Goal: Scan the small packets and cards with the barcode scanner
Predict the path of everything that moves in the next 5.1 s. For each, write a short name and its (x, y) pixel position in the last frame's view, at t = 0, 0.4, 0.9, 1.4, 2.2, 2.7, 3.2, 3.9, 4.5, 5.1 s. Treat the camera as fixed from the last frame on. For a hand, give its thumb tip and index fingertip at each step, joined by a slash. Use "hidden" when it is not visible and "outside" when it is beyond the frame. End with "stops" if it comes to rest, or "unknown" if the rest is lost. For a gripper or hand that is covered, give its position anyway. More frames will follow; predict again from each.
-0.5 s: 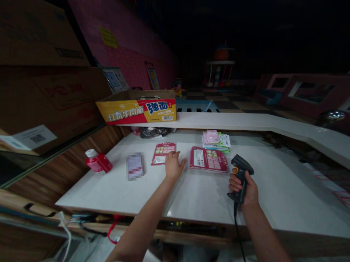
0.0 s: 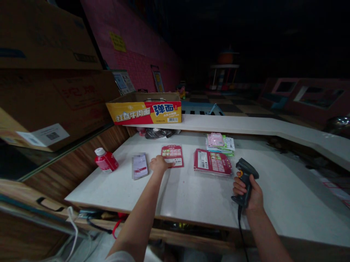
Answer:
black handheld barcode scanner: (246, 180) (238, 180) (194, 181) (192, 178) (243, 182) (245, 180) (245, 179) (243, 179) (243, 181) (201, 181)
red card packet in clear wrap: (172, 156) (169, 151) (167, 150) (166, 150) (167, 152) (198, 154) (208, 159) (211, 159) (196, 163) (171, 148)
left hand: (173, 163)/(160, 159) (162, 157)/(161, 159) (160, 157)/(159, 159) (159, 157)/(159, 158) (166, 158)/(160, 154) (186, 144)/(186, 148) (198, 159)/(196, 153) (205, 161)/(200, 147) (187, 163)/(184, 159) (167, 157)/(166, 157)
right hand: (248, 176)/(240, 175) (236, 175)/(233, 177) (184, 177)/(189, 180) (182, 174)/(188, 181) (241, 175)/(238, 177) (245, 174)/(240, 175) (246, 173)/(241, 175) (243, 173)/(238, 175) (243, 175)/(238, 177) (193, 175)/(196, 179)

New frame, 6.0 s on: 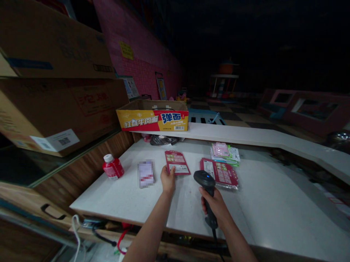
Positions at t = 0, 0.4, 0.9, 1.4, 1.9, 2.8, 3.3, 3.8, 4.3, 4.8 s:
black handheld barcode scanner: (208, 193) (211, 195) (219, 195) (234, 199) (245, 195) (246, 196) (238, 197) (209, 190) (210, 191) (230, 197)
red card packet in clear wrap: (177, 162) (176, 164) (172, 161) (173, 161) (164, 165) (164, 165) (164, 165) (164, 165) (164, 165) hidden
red card packet in clear wrap: (220, 172) (220, 172) (220, 172) (220, 172) (224, 170) (212, 163) (179, 156) (180, 155) (180, 156) (177, 160)
left hand: (173, 166)/(171, 165) (180, 172)/(179, 168) (182, 173)/(176, 167) (182, 172)/(177, 166) (212, 172)/(201, 163) (194, 165)/(193, 163) (184, 167)/(179, 163) (186, 170)/(182, 164) (186, 170)/(182, 165) (181, 166)/(179, 166)
right hand: (199, 186)/(202, 193) (202, 188)/(205, 196) (210, 188)/(214, 197) (228, 189)/(226, 195) (246, 188)/(239, 191) (248, 188)/(241, 191) (233, 189)/(229, 192) (199, 185)/(203, 190) (202, 184)/(205, 191) (225, 189)/(222, 193)

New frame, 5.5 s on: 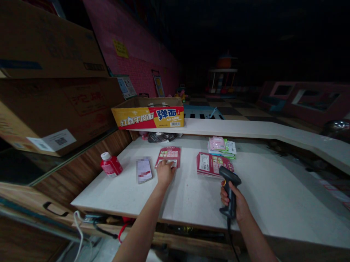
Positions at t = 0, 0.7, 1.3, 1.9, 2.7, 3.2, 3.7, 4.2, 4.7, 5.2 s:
black handheld barcode scanner: (230, 189) (231, 188) (231, 188) (229, 191) (206, 185) (206, 183) (234, 187) (236, 188) stops
red card packet in clear wrap: (214, 164) (214, 164) (214, 163) (206, 160) (177, 150) (177, 150) (177, 153) (170, 153) stops
left hand: (174, 167)/(173, 163) (177, 166)/(177, 162) (202, 163)/(195, 157) (195, 162)/(192, 161) (184, 165)/(181, 159) (184, 165)/(180, 159) (183, 164)/(180, 159) (175, 159)/(172, 158) (174, 167)/(174, 165) (177, 167)/(178, 163)
right hand: (228, 182)/(223, 185) (229, 181)/(224, 183) (230, 181)/(224, 183) (231, 187)/(221, 188) (198, 181)/(201, 184) (197, 178)/(200, 184) (232, 181)/(227, 184) (236, 181)/(232, 183) stops

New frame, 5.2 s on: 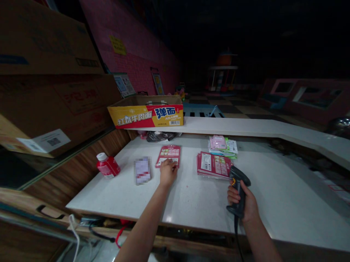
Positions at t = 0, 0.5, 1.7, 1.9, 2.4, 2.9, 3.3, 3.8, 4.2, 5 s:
black handheld barcode scanner: (239, 188) (238, 189) (233, 191) (229, 190) (198, 183) (201, 183) (225, 187) (238, 190) stops
red card packet in clear wrap: (214, 164) (215, 163) (171, 150) (166, 150) (168, 150) (169, 150) (167, 156) stops
left hand: (176, 167)/(177, 163) (203, 162)/(196, 157) (178, 163)/(174, 158) (175, 163)/(170, 158) (176, 164)/(172, 158) (176, 165)/(172, 159) (171, 163)/(170, 161) (168, 162)/(170, 170) (180, 169)/(175, 161) (180, 166)/(181, 161)
right hand: (238, 183)/(235, 185) (237, 181)/(234, 186) (233, 185)/(226, 187) (225, 183)/(221, 186) (189, 180)/(193, 183) (192, 178)/(196, 182) (218, 181)/(218, 184) (234, 183)/(231, 186) stops

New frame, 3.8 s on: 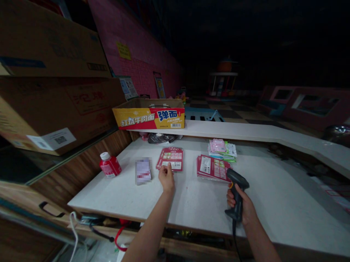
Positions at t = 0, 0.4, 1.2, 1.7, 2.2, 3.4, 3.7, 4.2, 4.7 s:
black handheld barcode scanner: (237, 191) (238, 192) (239, 192) (238, 192) (239, 191) (203, 185) (204, 185) (221, 188) (239, 192)
red card packet in clear wrap: (172, 159) (171, 158) (170, 157) (159, 161) stops
red card packet in clear wrap: (214, 167) (214, 167) (214, 167) (217, 166) (213, 166) (173, 153) (173, 153) (171, 159) (175, 160)
left hand: (169, 163)/(171, 171) (180, 171)/(175, 163) (180, 168)/(182, 163) (206, 165)/(197, 161) (200, 163)/(197, 163) (182, 166)/(180, 163) (180, 166)/(178, 162) (174, 164)/(174, 168) (185, 170)/(183, 166)
right hand: (233, 184)/(230, 188) (234, 186)/(231, 188) (236, 185)/(232, 188) (235, 183)/(232, 187) (237, 184)/(232, 186) (194, 178)/(197, 185) (195, 178)/(199, 186) (213, 181)/(215, 188) (235, 185)/(232, 188)

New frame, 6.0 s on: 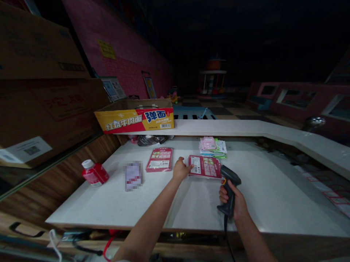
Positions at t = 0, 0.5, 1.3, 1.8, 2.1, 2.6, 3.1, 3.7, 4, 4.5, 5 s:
black handheld barcode scanner: (230, 188) (229, 187) (220, 191) (198, 190) (200, 190) (219, 189) (221, 189) stops
red card packet in clear wrap: (205, 166) (202, 165) (166, 157) (168, 156) (168, 156) (166, 160) (160, 160) stops
left hand: (192, 166)/(185, 160) (190, 164)/(185, 163) (175, 169)/(169, 163) (176, 169)/(170, 162) (176, 170)/(171, 164) (172, 168)/(170, 164) (160, 164)/(162, 171) (164, 170)/(166, 166) (165, 170)/(167, 166) (192, 166)/(188, 164) (194, 167)/(187, 162)
right hand: (227, 181)/(224, 185) (227, 180)/(223, 184) (214, 184)/(212, 185) (189, 185)/(193, 188) (191, 184)/(195, 189) (214, 181)/(212, 185) (218, 182)/(214, 185) stops

